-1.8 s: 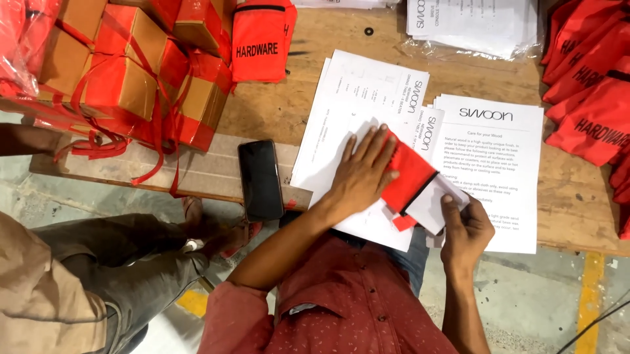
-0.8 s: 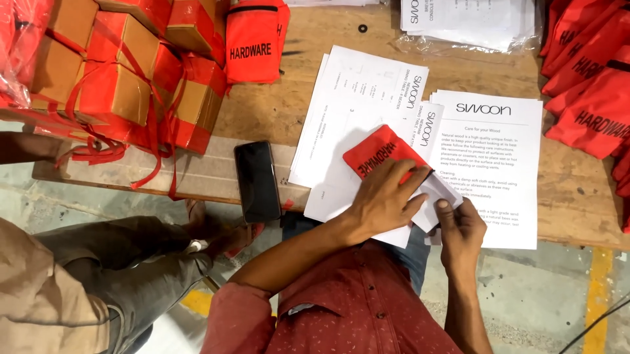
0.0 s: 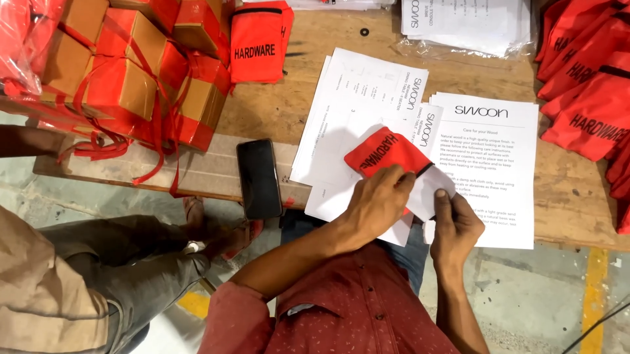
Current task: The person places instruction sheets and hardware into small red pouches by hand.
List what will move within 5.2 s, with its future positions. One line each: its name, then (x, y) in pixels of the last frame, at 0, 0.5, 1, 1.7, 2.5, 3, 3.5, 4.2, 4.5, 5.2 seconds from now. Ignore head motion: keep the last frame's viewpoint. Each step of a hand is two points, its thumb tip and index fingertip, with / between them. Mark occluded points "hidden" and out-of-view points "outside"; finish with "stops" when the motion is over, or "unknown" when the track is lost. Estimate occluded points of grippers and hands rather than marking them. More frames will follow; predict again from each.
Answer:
red HARDWARE zip pouch: (386, 159) (379, 120) (370, 135) (371, 129) (355, 140) (358, 143) (361, 146) (361, 145) (360, 150) (367, 148)
small folded white instructions: (429, 194) (428, 158) (416, 172) (411, 158) (378, 176) (382, 181) (384, 182) (382, 184) (381, 185) hidden
left hand: (401, 195)/(410, 172) (402, 158)/(410, 139) (394, 162)/(398, 146) (402, 160)/(410, 145) (377, 161)/(379, 140) (368, 188)/(397, 148) (360, 191)/(366, 189) (370, 187)/(386, 181) (359, 189)/(365, 193) (356, 194)/(348, 166)
right hand: (443, 193)/(435, 202) (434, 159)/(429, 178) (420, 181)/(420, 183) (409, 167)/(405, 160) (389, 186)/(394, 176) (393, 198)/(392, 188) (403, 189)/(398, 178) (407, 187)/(400, 177) (400, 188)/(395, 176) (389, 187)/(382, 164)

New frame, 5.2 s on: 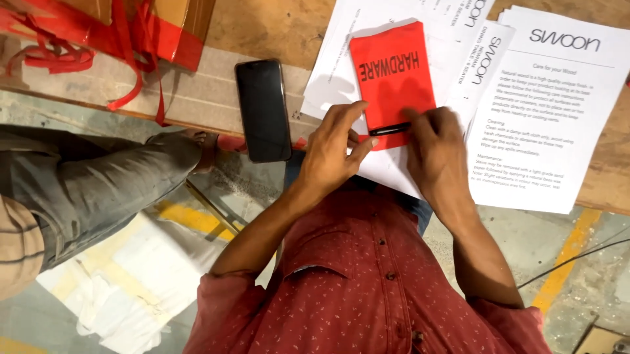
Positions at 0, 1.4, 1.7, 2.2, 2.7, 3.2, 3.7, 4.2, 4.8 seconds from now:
red HARDWARE zip pouch: (394, 85) (378, 79) (380, 85) (381, 83) (387, 84) (376, 77) (385, 85) (384, 87) (407, 71)
left hand: (372, 141)/(368, 105) (359, 148)/(352, 121) (360, 150)/(354, 123) (353, 144)/(344, 122) (356, 145)/(353, 126) (384, 150)/(385, 125) (379, 154)/(386, 129) (379, 150)/(384, 134) (363, 137)/(325, 80)
right hand: (413, 136)/(411, 107) (364, 141)/(370, 134) (365, 145)/(372, 140) (406, 124)/(414, 128) (413, 127)/(427, 123) (409, 133)/(410, 121) (431, 129)/(428, 130) (441, 135)/(423, 113) (409, 82)/(406, 76)

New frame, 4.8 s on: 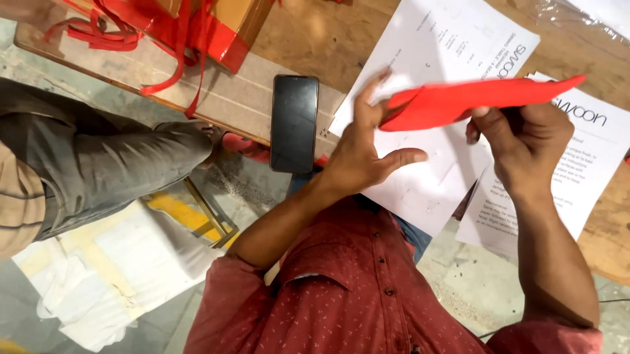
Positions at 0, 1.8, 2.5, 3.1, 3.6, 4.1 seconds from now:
white Swoon instruction sheets: (433, 157) (433, 157) (441, 115) (439, 113) (452, 87) (444, 91)
left hand: (427, 153)/(402, 93) (346, 173)/(354, 153) (448, 169)/(445, 123) (451, 162)/(446, 121) (420, 111)/(417, 110) (420, 111)/(415, 111)
right hand: (476, 111)/(475, 105) outside (457, 155)/(471, 129) (452, 147)/(471, 122) (595, 270)/(585, 196) (475, 220)/(507, 182)

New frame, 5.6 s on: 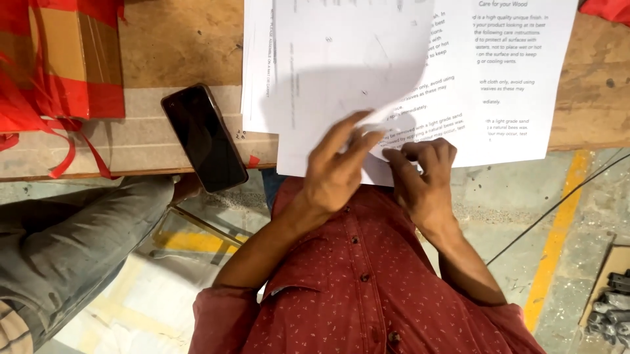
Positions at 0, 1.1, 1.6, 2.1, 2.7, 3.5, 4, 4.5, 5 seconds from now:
white Swoon instruction sheets: (354, 79) (386, 67) (432, 66) (464, 35) (476, 41) (420, 21) (425, 21) (439, 105) (396, 108)
left hand: (362, 137)/(374, 121) (436, 141)/(454, 118) (381, 80)/outside (346, 44)/(312, 11) (349, 39)/(333, 23) (374, 79)/(393, 31) (385, 90)/(406, 40) (363, 92)/(383, 75) (340, 67)/(340, 52)
right hand: (393, 160)/(390, 152) (446, 148)/(435, 140) (507, 130)/(520, 117) (528, 68)/(543, 55) (557, 52)/(558, 41) (397, 97)/(405, 75) (380, 108)/(390, 81) (469, 118)/(549, 36) (452, 107)/(449, 99)

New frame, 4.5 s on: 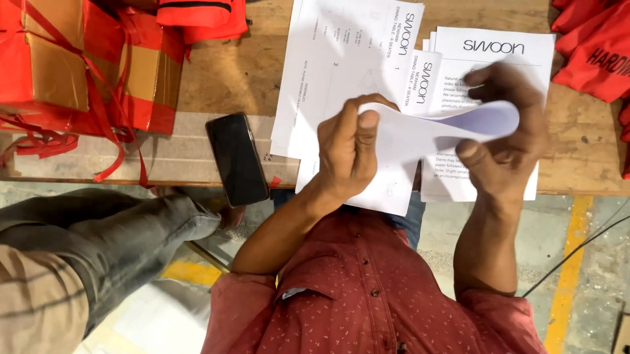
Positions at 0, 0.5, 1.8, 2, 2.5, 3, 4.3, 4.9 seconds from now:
white Swoon instruction sheets: (433, 128) (399, 133) (378, 146) (363, 142) (417, 138) (415, 137) (396, 137) (409, 129)
left hand: (370, 116)/(387, 105) (352, 98)/(352, 87) (382, 132)/(382, 134) (339, 123)/(345, 124) (356, 137)/(368, 132) (369, 148)/(378, 143) (338, 145)/(366, 131) (370, 145)/(371, 144)
right hand: (459, 139)/(520, 75) (449, 134)/(446, 128) (405, 183)/(410, 173) (411, 181)/(411, 172) (462, 158)/(474, 147) (449, 144)/(446, 136) (441, 164)/(440, 127) (449, 135)/(451, 132)

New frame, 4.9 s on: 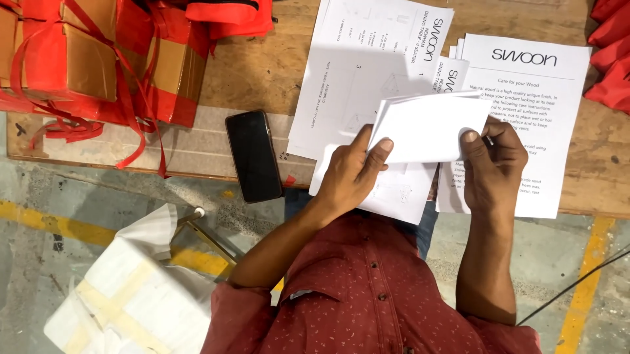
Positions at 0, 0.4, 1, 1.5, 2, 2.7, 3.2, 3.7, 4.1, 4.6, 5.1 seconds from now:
white Swoon instruction sheets: (429, 128) (431, 161) (427, 189) (421, 193) (417, 185) (442, 184) (419, 172) (428, 171) (428, 169) (422, 165) (426, 161)
red HARDWARE zip pouch: hidden hidden hidden hidden hidden hidden hidden hidden hidden (458, 7) (420, 83)
left hand: (388, 143)/(388, 141) (392, 166)/(395, 155) (397, 177)/(411, 154) (396, 176)/(402, 164) (386, 167)/(389, 163) (392, 186)/(398, 182) (371, 172)/(382, 164) (379, 171)/(381, 171) (384, 170)/(387, 169) (373, 169)/(373, 169) (375, 174)/(376, 172)
right hand: (470, 135)/(473, 133) (461, 138)/(495, 112) (431, 154)/(435, 148) (427, 165)/(429, 158) (449, 154)/(452, 161) (502, 168)/(498, 161) outside unknown

